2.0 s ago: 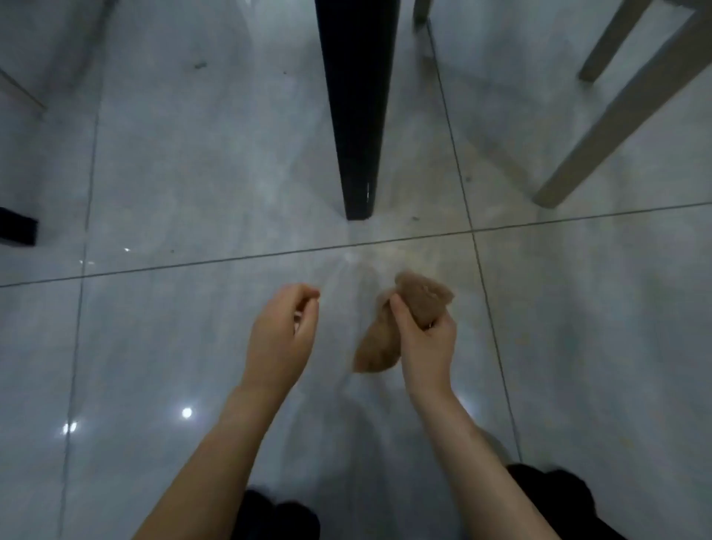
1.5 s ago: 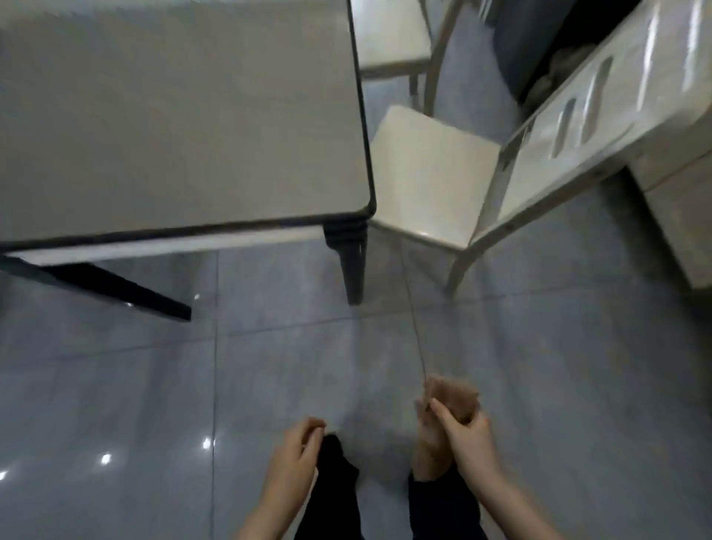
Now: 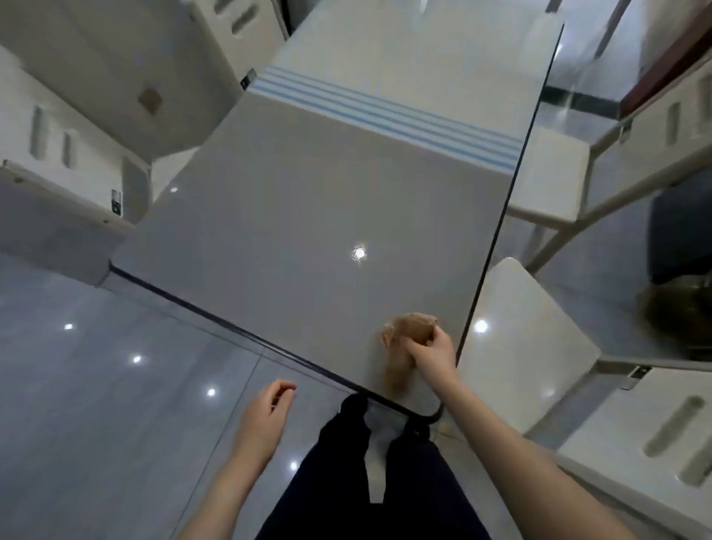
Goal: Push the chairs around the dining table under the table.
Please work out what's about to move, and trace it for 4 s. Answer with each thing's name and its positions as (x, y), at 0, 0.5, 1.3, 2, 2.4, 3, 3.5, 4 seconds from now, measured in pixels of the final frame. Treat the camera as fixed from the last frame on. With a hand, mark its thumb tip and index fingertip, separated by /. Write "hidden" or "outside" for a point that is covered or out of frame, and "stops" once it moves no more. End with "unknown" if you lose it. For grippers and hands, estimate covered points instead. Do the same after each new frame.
brown rag: (404, 345) (419, 345) stops
white dining chair: (578, 384) (578, 384) (578, 384) (578, 384) (578, 384) (599, 389) (585, 382) (559, 344)
left hand: (292, 392)/(300, 392) (328, 360)/(331, 367) outside outside outside outside outside outside
right hand: (401, 341)/(408, 326) (474, 408)/(477, 402) outside outside outside outside outside outside

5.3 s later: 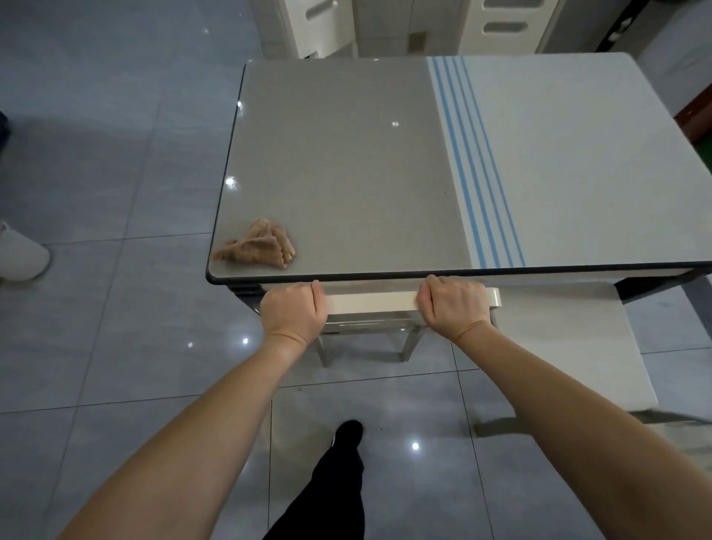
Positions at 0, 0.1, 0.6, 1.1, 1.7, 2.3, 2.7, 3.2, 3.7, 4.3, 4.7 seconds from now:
white dining chair: (584, 356) (584, 356) (584, 356) (584, 356) (584, 356) (584, 356) (584, 356) (591, 389) (588, 360) (592, 326) (587, 295)
left hand: (312, 284)/(306, 315) (315, 281)/(308, 309) (310, 273)/(305, 301) (383, 393)/(388, 394) (411, 496)/(415, 514) (593, 437)/(606, 456) outside outside outside outside (690, 267)/(683, 293)
right hand: (430, 282)/(440, 303) (430, 276)/(441, 297) (422, 265)/(435, 285) (518, 500)/(515, 492) outside outside outside outside outside outside outside

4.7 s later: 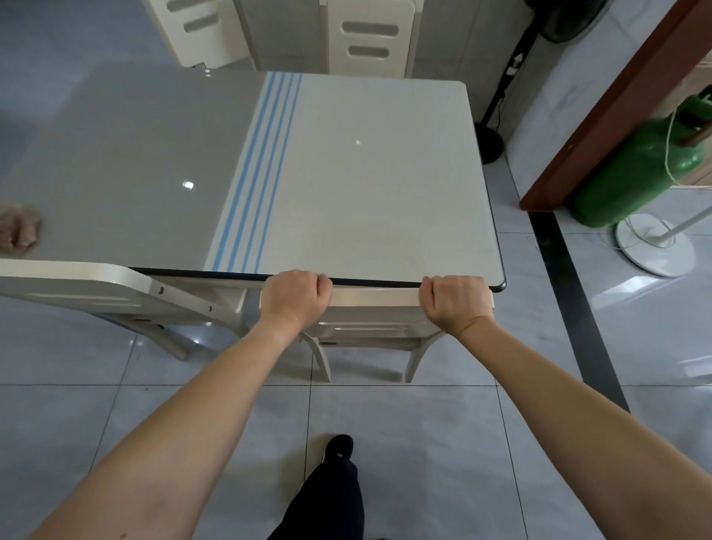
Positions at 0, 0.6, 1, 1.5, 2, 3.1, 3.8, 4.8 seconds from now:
white dining chair: (373, 312) (385, 303) (396, 308) (395, 233) stops
left hand: (316, 278)/(305, 304) (333, 265)/(321, 291) (344, 278)/(332, 303) (453, 361)/(457, 362) (439, 401)/(451, 412) (561, 225)/(573, 226) (517, 105)/(524, 107) (451, 60)/(455, 60)
right hand: (432, 277)/(447, 307) (442, 265)/(453, 292) (451, 274)/(454, 299) (586, 442)/(571, 435) (660, 473)/(642, 469) (688, 195)/(679, 199) (616, 98)/(610, 102) (489, 20)/(488, 19)

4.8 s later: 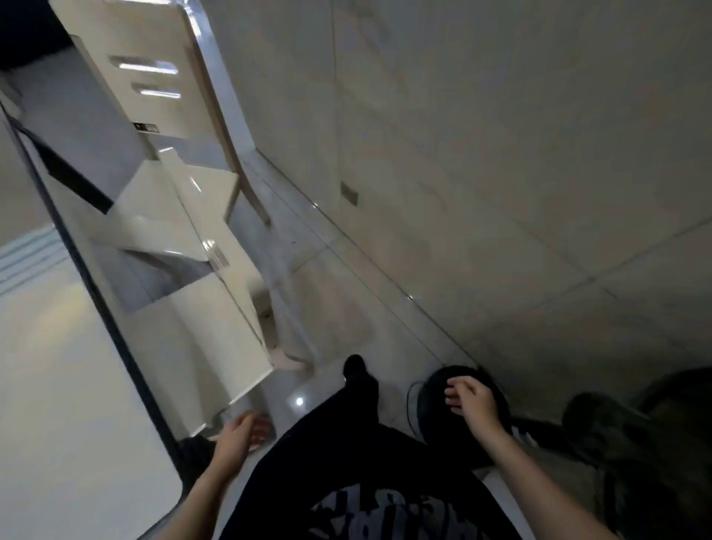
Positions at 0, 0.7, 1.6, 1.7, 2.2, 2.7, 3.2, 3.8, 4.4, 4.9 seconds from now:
white dining chair: (228, 306) (228, 306) (210, 281) (202, 286) (155, 311) (140, 321) (141, 322) (140, 324) (148, 328) (148, 328)
left hand: (254, 420)/(268, 424) (207, 242)/(216, 249) (202, 270)/(237, 273) (193, 275)/(226, 276) (107, 323)/(133, 318) (69, 346)/(99, 344) (76, 342)/(98, 337) (68, 316)/(88, 316) (177, 178)/(188, 181) (206, 199)/(216, 200)
right hand: (456, 387)/(446, 389) (280, 165)/(270, 166) (160, 186)/(177, 182) (151, 190)/(167, 186) (58, 225)/(84, 219) (25, 245)/(51, 237) (29, 239)/(57, 230) (19, 239)/(54, 232) (301, 146)/(298, 151) (302, 123)/(298, 127)

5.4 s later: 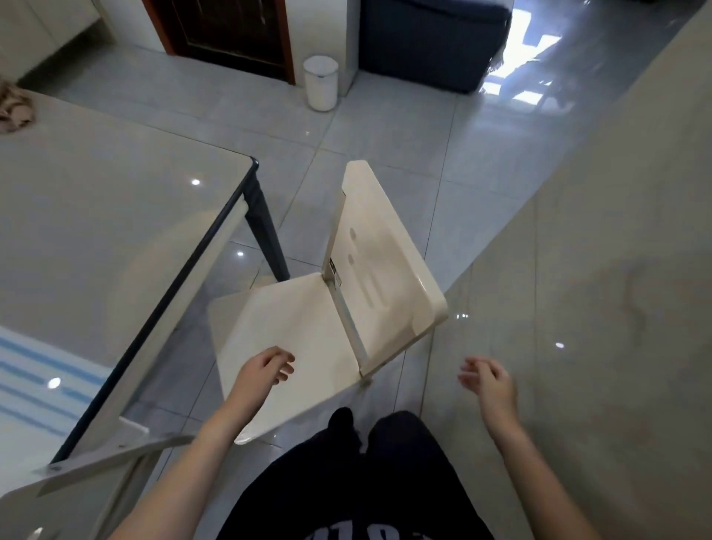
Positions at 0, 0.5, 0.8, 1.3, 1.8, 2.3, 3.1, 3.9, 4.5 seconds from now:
white dining chair: (339, 312) (339, 312) (338, 313) (336, 316) (303, 317) (286, 326) (280, 338) (239, 337) (226, 311)
left hand: (287, 357)/(296, 365) (381, 262)/(380, 266) (419, 238)/(392, 245) (411, 257)/(373, 241) (368, 292)/(342, 261) (338, 338)/(317, 300) (254, 386)/(272, 404) (157, 393)/(183, 411) (137, 348)/(154, 369)
right hand: (477, 368)/(464, 364) (407, 182)/(396, 182) (363, 171)/(358, 168) (350, 175)/(344, 184) (334, 191)/(334, 200) (318, 213)/(332, 228) (300, 244)/(320, 247) (238, 244)/(262, 251) (228, 220)/(252, 227)

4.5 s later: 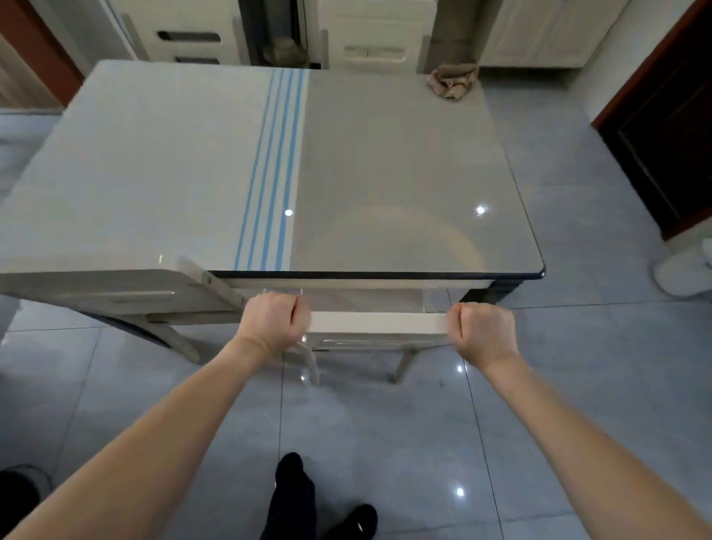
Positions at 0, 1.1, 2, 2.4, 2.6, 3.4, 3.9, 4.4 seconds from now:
white dining chair: (373, 328) (382, 302) stops
left hand: (299, 302)/(290, 320) (319, 266)/(311, 287) (373, 377)/(383, 380) (460, 378)/(469, 389) (486, 384)/(492, 395) (666, 296)/(673, 306) (681, 289)/(689, 297) (659, 262)/(665, 263)
right hand: (460, 307)/(467, 332) (467, 267)/(474, 287) (526, 524)/(514, 516) outside outside outside outside outside

